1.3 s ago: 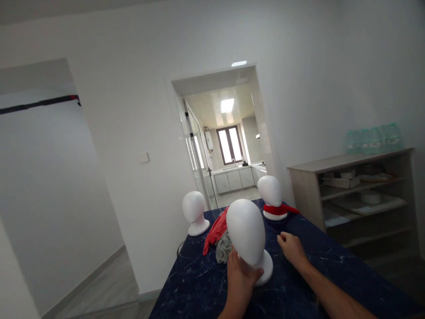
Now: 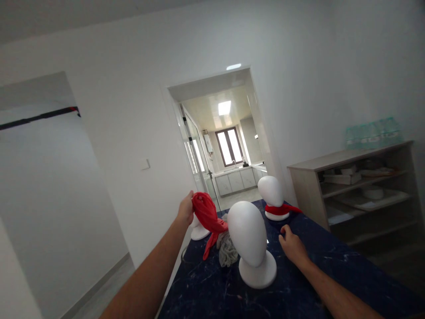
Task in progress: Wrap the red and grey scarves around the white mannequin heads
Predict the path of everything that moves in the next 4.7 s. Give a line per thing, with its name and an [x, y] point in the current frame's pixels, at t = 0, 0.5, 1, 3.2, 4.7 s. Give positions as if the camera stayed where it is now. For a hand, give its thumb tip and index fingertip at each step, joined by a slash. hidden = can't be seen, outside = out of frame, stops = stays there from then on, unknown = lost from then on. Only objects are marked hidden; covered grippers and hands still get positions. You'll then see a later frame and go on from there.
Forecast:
red scarf: [209, 220] [191, 234] [231, 246] [268, 277] [258, 287]
left hand: [195, 191]/[199, 196] [179, 157]/[189, 160] [198, 127]/[208, 120] [258, 280]/[263, 272] [258, 278]/[259, 266]
right hand: [282, 236]/[281, 234] [299, 215]/[300, 212] [231, 263]/[225, 250] [271, 252]/[270, 256] [263, 276]/[262, 275]

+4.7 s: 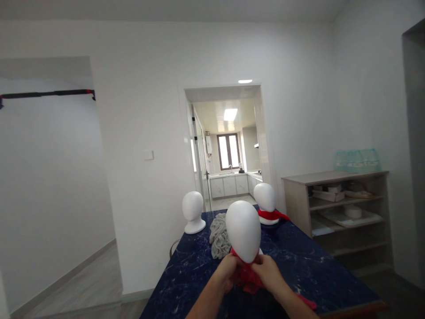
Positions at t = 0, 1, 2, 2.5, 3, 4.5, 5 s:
white mannequin head: [244, 237] [244, 237] [244, 237] [244, 237] [244, 237] [290, 205] [279, 213]
red scarf: [247, 275] [244, 269] [246, 269] [251, 271] [258, 267] [295, 228] [283, 237]
left hand: [247, 268]/[249, 259] [237, 263]/[238, 260] [254, 318]/[261, 286] [251, 291]/[241, 249] [252, 279]/[235, 244] [246, 275]/[238, 251] [246, 277]/[239, 254]
right hand: [251, 267]/[251, 266] [256, 265]/[252, 259] [251, 275]/[254, 282] [263, 280]/[256, 282] [291, 278]/[286, 280] [294, 219]/[299, 214] [279, 228]/[286, 222]

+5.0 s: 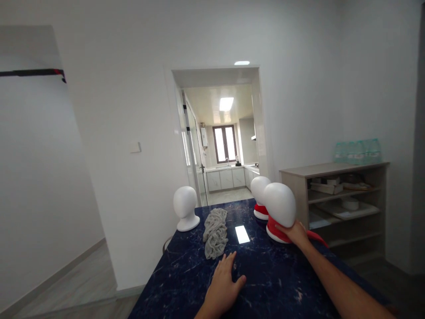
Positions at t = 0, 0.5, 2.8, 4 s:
white mannequin head: [186, 207] [186, 207] [220, 227] [234, 240]
red scarf: [282, 234] [283, 231] [290, 234] [290, 234]
left hand: [242, 279]/[235, 253] [242, 279]/[236, 256] [231, 250]/[221, 239] [211, 240]/[212, 238]
right hand: [277, 224]/[285, 218] [290, 230]/[296, 216] [243, 240]/[239, 227] [260, 242]/[254, 238]

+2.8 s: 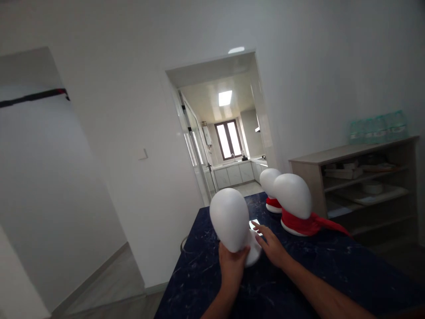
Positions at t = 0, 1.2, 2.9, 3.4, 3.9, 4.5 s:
white mannequin head: [232, 226] [248, 238] stops
grey scarf: hidden [224, 235] [215, 282] [214, 287] [211, 293] [215, 304]
left hand: [246, 247]/[234, 237] [224, 238]/[226, 236] [198, 315]/[206, 295] [201, 285]/[206, 281] [194, 273]/[192, 272] [202, 286]/[206, 284]
right hand: [258, 236]/[252, 223] [275, 237]/[269, 233] [231, 285]/[229, 287] [232, 280]/[233, 283] outside/[219, 312] [228, 288]/[223, 289]

